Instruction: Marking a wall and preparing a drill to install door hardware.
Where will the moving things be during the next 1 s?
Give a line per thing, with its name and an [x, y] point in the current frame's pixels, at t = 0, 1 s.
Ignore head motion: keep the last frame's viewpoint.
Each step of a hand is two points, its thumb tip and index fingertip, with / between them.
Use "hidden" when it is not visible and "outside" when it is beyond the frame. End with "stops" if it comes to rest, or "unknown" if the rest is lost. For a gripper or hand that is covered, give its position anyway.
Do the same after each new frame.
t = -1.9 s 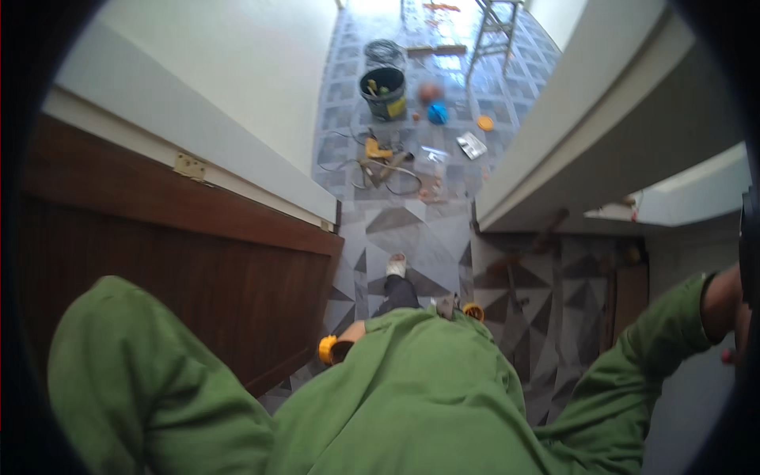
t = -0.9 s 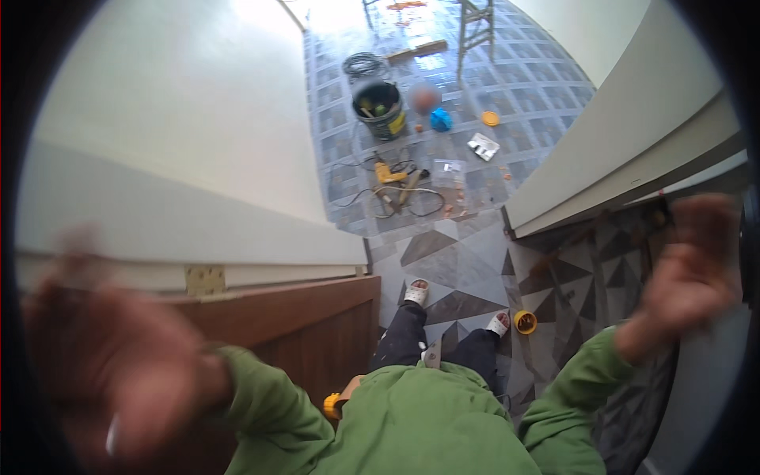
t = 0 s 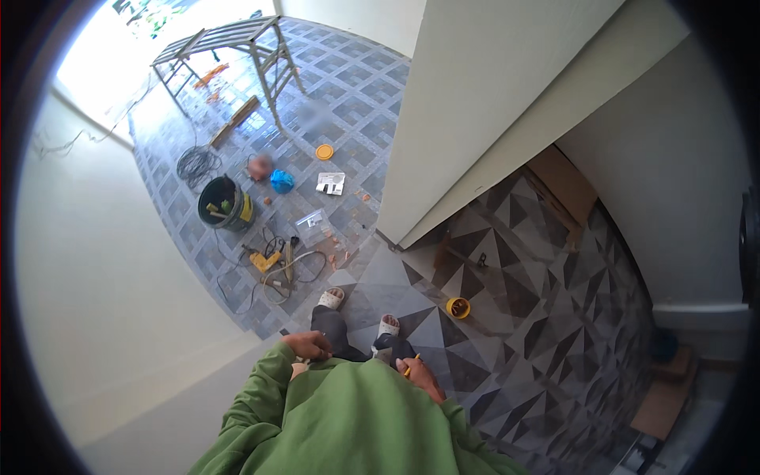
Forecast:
yellow pencil: [410, 368] [455, 251]
left hand: [324, 357]/[328, 356] [322, 272]/[321, 265]
right hand: [395, 360]/[403, 370] [442, 231]/[464, 228]

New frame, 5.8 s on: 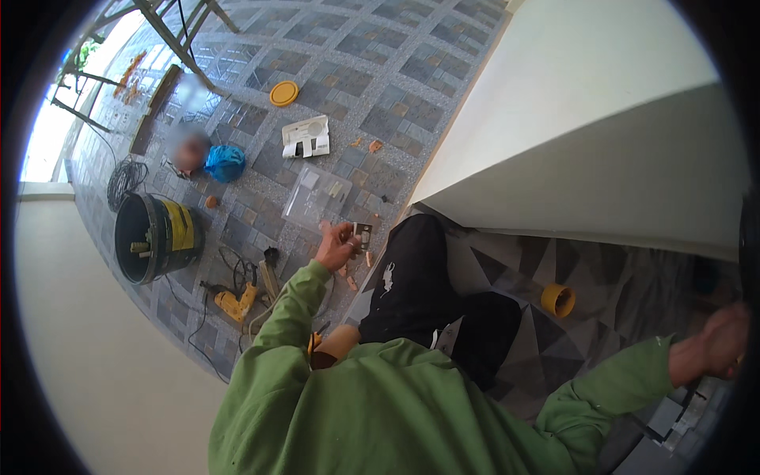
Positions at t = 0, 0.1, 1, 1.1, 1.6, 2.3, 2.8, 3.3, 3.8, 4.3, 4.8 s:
yellow pencil: hidden [711, 390] [616, 328] [630, 339] hidden hidden hidden hidden hidden hidden hidden
metal strike plate: [362, 235] [384, 237] [579, 301] [599, 305] hidden hidden hidden hidden hidden hidden hidden
left hand: [358, 237]/[360, 234] [378, 245]/[382, 232] [573, 314]/[592, 268] [592, 308]/[608, 278] unknown

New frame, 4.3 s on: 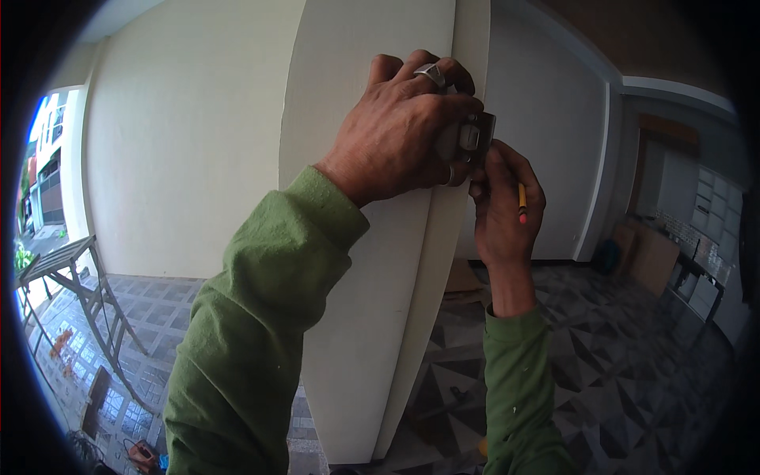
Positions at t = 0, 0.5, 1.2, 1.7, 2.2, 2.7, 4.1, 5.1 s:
yellow pencil: [521, 197] [520, 202] [537, 196] [529, 199] [520, 197] [494, 303] hidden [472, 409]
metal strike plate: [473, 138] [474, 142] [489, 130] [478, 133] [470, 134] [444, 137] [404, 115] [427, 34]
left hand: [454, 164]/[474, 110] [455, 162]/[479, 118] [477, 143]/[488, 114] [455, 147]/[471, 112] [444, 154]/[465, 110] [422, 163]/[442, 115] [380, 147]/[417, 88] [468, 87]/[433, 38]
right hand: [495, 152]/[488, 142] [494, 156]/[488, 148] [513, 147]/[504, 136] [504, 148]/[496, 140] [496, 150]/[486, 143] [477, 273]/[466, 272] [395, 420]/[391, 425] [472, 412]/[465, 412]

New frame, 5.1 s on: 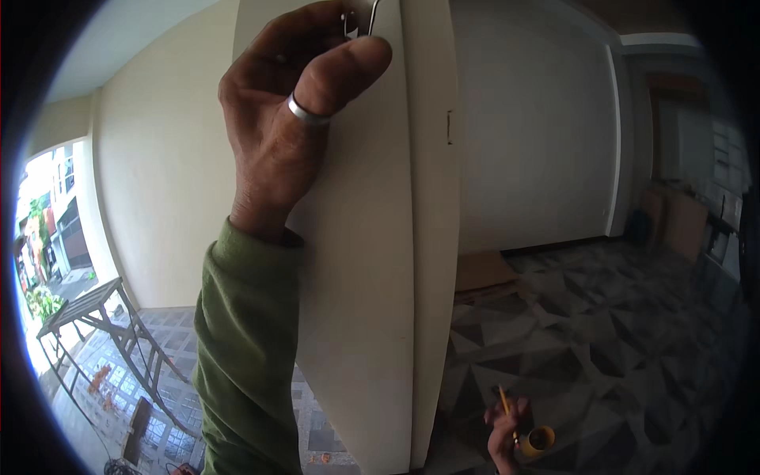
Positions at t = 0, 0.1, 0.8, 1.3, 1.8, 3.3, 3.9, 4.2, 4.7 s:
yellow pencil: [508, 413] [511, 360] [437, 207] [436, 204] [437, 202] [431, 239] [432, 233] [432, 233] [426, 230]
metal strike plate: [360, 20] [391, 43] [385, 53] stops
left hand: [418, 67]/[378, 23] [417, 89]/[366, 34] [402, 96]/[360, 48] [406, 100]/[365, 50] [402, 95]/[364, 49] [399, 96]/[359, 48] [407, 98]/[364, 49] stops
right hand: [507, 417]/[501, 416] [516, 375]/[517, 347] [423, 176]/[436, 169] [423, 171]/[437, 166] [421, 170]/[434, 161] [420, 211]/[433, 206] [415, 210]/[432, 195] [417, 208]/[432, 193] [415, 207]/[426, 197]

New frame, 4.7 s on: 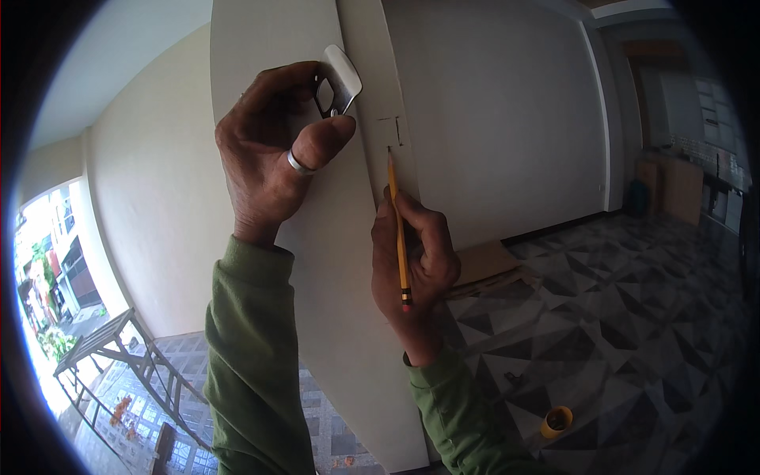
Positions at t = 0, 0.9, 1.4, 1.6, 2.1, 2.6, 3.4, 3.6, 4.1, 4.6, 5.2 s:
yellow pencil: [398, 229] [397, 232] [489, 243] [509, 232] [518, 252] [517, 273] [494, 199] [474, 189] [471, 211] [465, 222] [472, 205]
metal strike plate: [336, 83] [335, 85] [388, 138] [384, 141] [394, 151] [401, 135] [402, 146] [406, 169] [410, 192] [417, 207] [423, 175]
left hand: [351, 121]/[319, 78] [348, 126]/[318, 81] [371, 173]/[374, 108] [369, 175]/[373, 113] [378, 183]/[383, 122] [389, 169]/[391, 110] [383, 184]/[393, 121] [382, 203]/[393, 140] [391, 222]/[394, 155] [385, 236]/[391, 179] [389, 204]/[397, 148]
right hand: [385, 211]/[393, 201] [383, 213]/[397, 201] [494, 223]/[491, 212] [516, 213]/[515, 203] [524, 241]/[521, 226] [520, 258]/[519, 248] [480, 163]/[466, 170] [438, 170]/[442, 172] [433, 211]/[444, 205] [423, 226]/[437, 215] [440, 197]/[447, 195]

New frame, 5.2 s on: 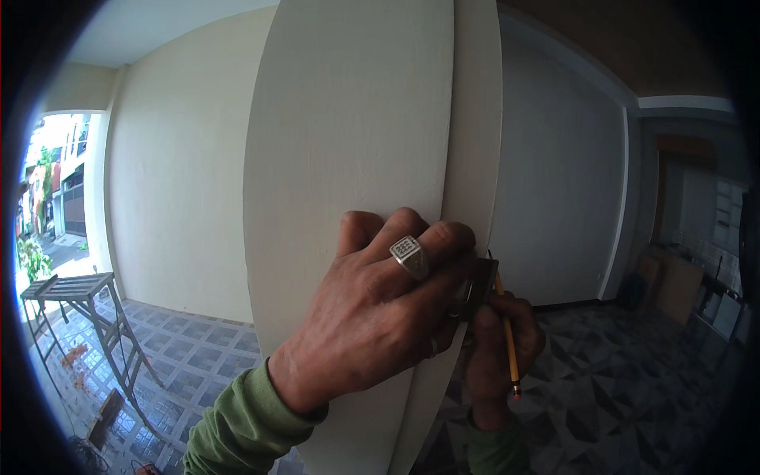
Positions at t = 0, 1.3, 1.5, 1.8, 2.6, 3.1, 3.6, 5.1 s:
yellow pencil: [506, 325] [568, 317] [586, 347] [569, 296] [543, 291] [546, 292] [554, 259] [537, 255]
metal strike plate: [473, 289] [477, 241] [480, 236] [483, 235] [482, 236] [484, 233] [481, 236] [481, 248]
left hand: [432, 313]/[464, 266] [447, 259]/[472, 215] [447, 257]/[471, 212] [449, 255]/[475, 210] [451, 251]/[474, 206] [447, 249]/[473, 203] [466, 254]/[474, 205] [469, 257]/[467, 237]
right hand: [479, 312]/[484, 305] [567, 281]/[556, 269] [588, 321]/[583, 304] [542, 274]/[547, 267] [506, 266]/[522, 277] [507, 269]/[520, 283] [502, 263]/[514, 269] [521, 319]/[536, 275]

